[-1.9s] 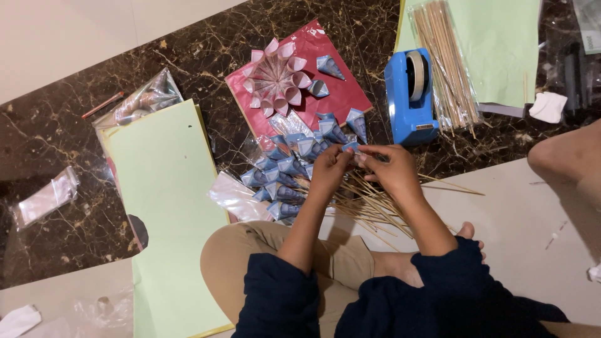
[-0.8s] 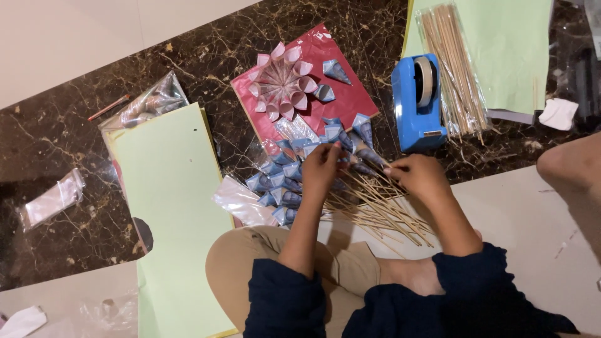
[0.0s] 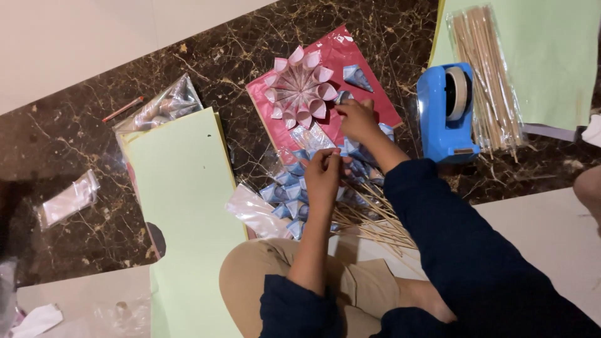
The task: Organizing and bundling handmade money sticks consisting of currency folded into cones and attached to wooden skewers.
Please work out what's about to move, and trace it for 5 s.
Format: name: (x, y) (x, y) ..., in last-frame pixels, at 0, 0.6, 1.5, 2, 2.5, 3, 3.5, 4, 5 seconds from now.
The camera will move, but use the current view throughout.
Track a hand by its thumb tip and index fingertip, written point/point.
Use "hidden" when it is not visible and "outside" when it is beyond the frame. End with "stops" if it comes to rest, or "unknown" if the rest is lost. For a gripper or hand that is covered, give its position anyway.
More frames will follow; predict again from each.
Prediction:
blue folded banknote cone: (343, 98) (384, 158) (366, 169) (371, 170) stops
left hand: (338, 153)/(341, 152) (400, 174)/(391, 171) (355, 166)/(352, 167) (360, 166)/(357, 167) (363, 167)/(361, 169) stops
right hand: (342, 119)/(335, 110) (395, 156)/(403, 146) (488, 158)/(497, 149) (491, 163)/(493, 159) (485, 176)/(488, 172) (479, 172)/(483, 170) (481, 156)/(490, 152) (484, 153)/(489, 151) (478, 176)/(489, 191)

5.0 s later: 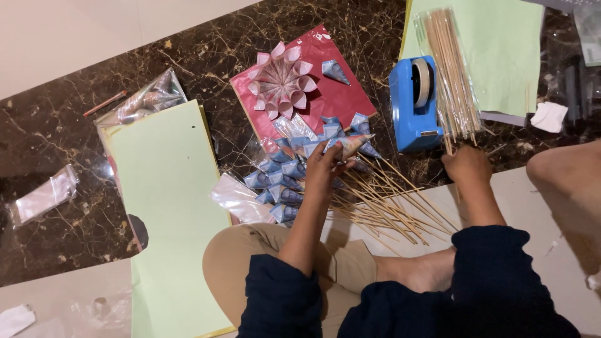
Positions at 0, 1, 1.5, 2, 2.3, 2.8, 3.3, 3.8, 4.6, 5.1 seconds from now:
blue folded banknote cone: (347, 146) (336, 146) (335, 145) (338, 145) (340, 143) (342, 144) (345, 146) (349, 149) stops
thin wooden skewer: hidden hidden (437, 171) (427, 155) (425, 155) (427, 159) (427, 164) (429, 181) (427, 176) (427, 176)
left hand: (339, 142)/(340, 146) (334, 146)/(338, 143) (332, 144)/(331, 149) (333, 141)/(335, 152) (346, 144)/(338, 154) (350, 147)/(335, 157) (350, 149)/(347, 156) (358, 153)/(357, 152) (354, 157)/(354, 155) (353, 157)/(353, 155)

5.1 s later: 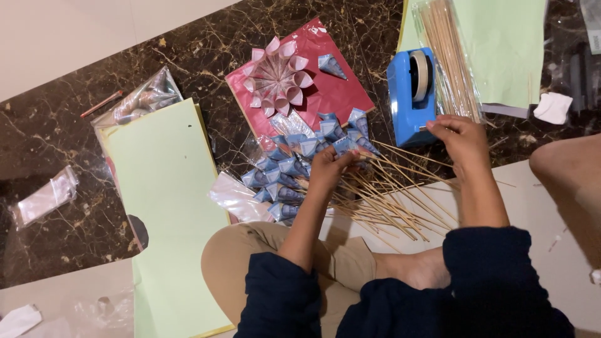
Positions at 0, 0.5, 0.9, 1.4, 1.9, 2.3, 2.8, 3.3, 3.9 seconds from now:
right hand: (427, 126)/(434, 123) (430, 138)/(434, 139) (431, 137)/(435, 135) (380, 152)/(383, 145) (364, 152)/(368, 146) (361, 154)/(364, 145) (362, 157)/(363, 146) (365, 165)/(371, 144) (427, 117)/(432, 116)

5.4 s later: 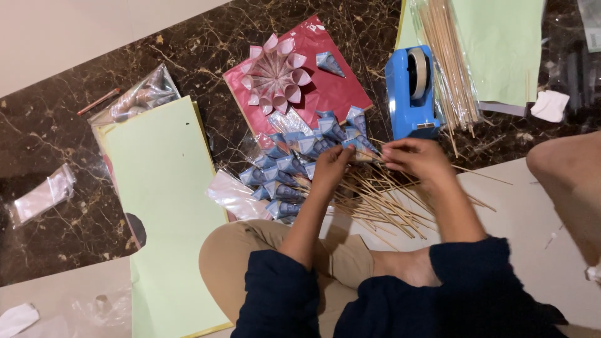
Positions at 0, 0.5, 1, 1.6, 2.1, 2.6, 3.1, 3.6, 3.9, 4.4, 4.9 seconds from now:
blue folded banknote cone: (356, 148) (356, 149) (357, 149) (349, 147) (343, 148) (342, 150) (342, 150) (342, 150) (342, 150) hidden hidden
blue folded banknote cone: (329, 63) (329, 63) (329, 63) (329, 63) (329, 63) (329, 63) (329, 63) (331, 66) (334, 79) (333, 134) (349, 140)
thin wooden skewer: (428, 177) (429, 173) (431, 172) (428, 171) (407, 187) (404, 190) hidden hidden hidden hidden hidden
thin wooden skewer: hidden hidden hidden hidden hidden (411, 175) (379, 121) (369, 106) (357, 91) (387, 164) (405, 185)
left hand: (353, 146)/(356, 153) (352, 147)/(357, 154) (352, 148)/(358, 154) (345, 143)/(350, 153) (349, 151)/(332, 144) (332, 150)/(317, 148) (320, 131)/(312, 135) (319, 129)/(315, 130) (319, 127)/(313, 125) (340, 139)/(331, 133) (344, 139)/(340, 143)
right hand: (385, 154)/(387, 146) (364, 154)/(365, 146) (364, 154)/(374, 147) (354, 159)/(357, 142) (385, 174)/(388, 168) (404, 173)/(408, 171) (349, 105)/(352, 101) (340, 81)/(329, 70) (341, 95)/(340, 81) (377, 140)/(371, 135) (372, 157)/(372, 151)

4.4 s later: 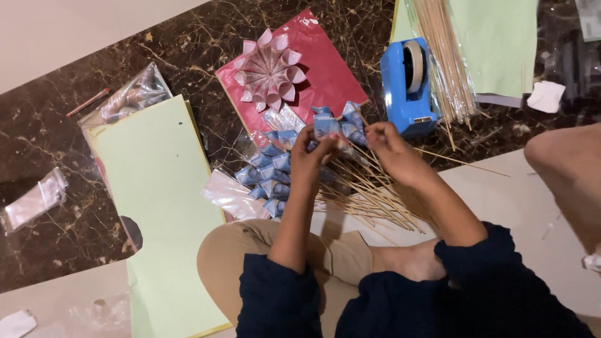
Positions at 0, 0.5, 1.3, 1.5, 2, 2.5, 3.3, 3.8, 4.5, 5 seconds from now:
blue folded banknote cone: (330, 131) (345, 136) (338, 136) stops
thin wooden skewer: (385, 160) (402, 180) (398, 181) (397, 180) (398, 178) (400, 177) (400, 178) (400, 178) (395, 172) (395, 170)
left hand: (337, 135)/(327, 130) (341, 135)/(336, 139) (343, 136)/(336, 140) (345, 138)/(338, 140) (340, 141)/(332, 138) (339, 141)/(332, 150) (343, 141)/(335, 150) (342, 143)/(331, 155) (340, 143)/(324, 156) (340, 143)/(322, 158)
right hand: (374, 135)/(367, 130) (369, 152)/(369, 146) (360, 157)/(361, 144) (362, 156)/(362, 145) (362, 157)/(363, 145) (366, 160)/(367, 149) (363, 161)/(368, 149) (365, 161)/(369, 150) (424, 109)/(432, 104) (432, 112)/(439, 108)

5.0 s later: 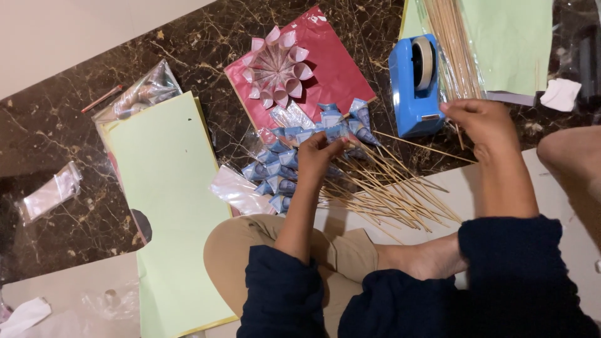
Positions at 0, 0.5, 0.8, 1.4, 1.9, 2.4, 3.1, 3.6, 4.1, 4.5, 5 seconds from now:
blue folded banknote cone: (344, 136) (342, 137) (343, 136) (343, 136) (344, 136) (342, 136) (351, 138) (351, 139) (356, 143) stops
thin wooden skewer: (399, 167) (398, 165) (399, 164) (403, 160) (404, 161) (404, 161) (408, 166) (402, 170) (411, 176) stops
left hand: (345, 139)/(326, 154) (344, 140)/(327, 153) (345, 140)/(325, 153) (345, 141)/(338, 149) (345, 143)/(341, 145) (343, 142)/(339, 149) (357, 145)/(350, 142) (352, 147)/(347, 144) (356, 144)/(350, 154) (356, 145)/(353, 150) (356, 148)/(355, 147)
right hand: (437, 109)/(446, 105) (428, 127)/(432, 127) (437, 132)/(443, 138) (363, 146)/(366, 139) (364, 147)/(366, 141) (361, 154)/(369, 139) (368, 155)/(366, 139) (410, 147)/(408, 126) (429, 110)/(433, 107) (430, 130)/(432, 128) (429, 133)/(435, 132)

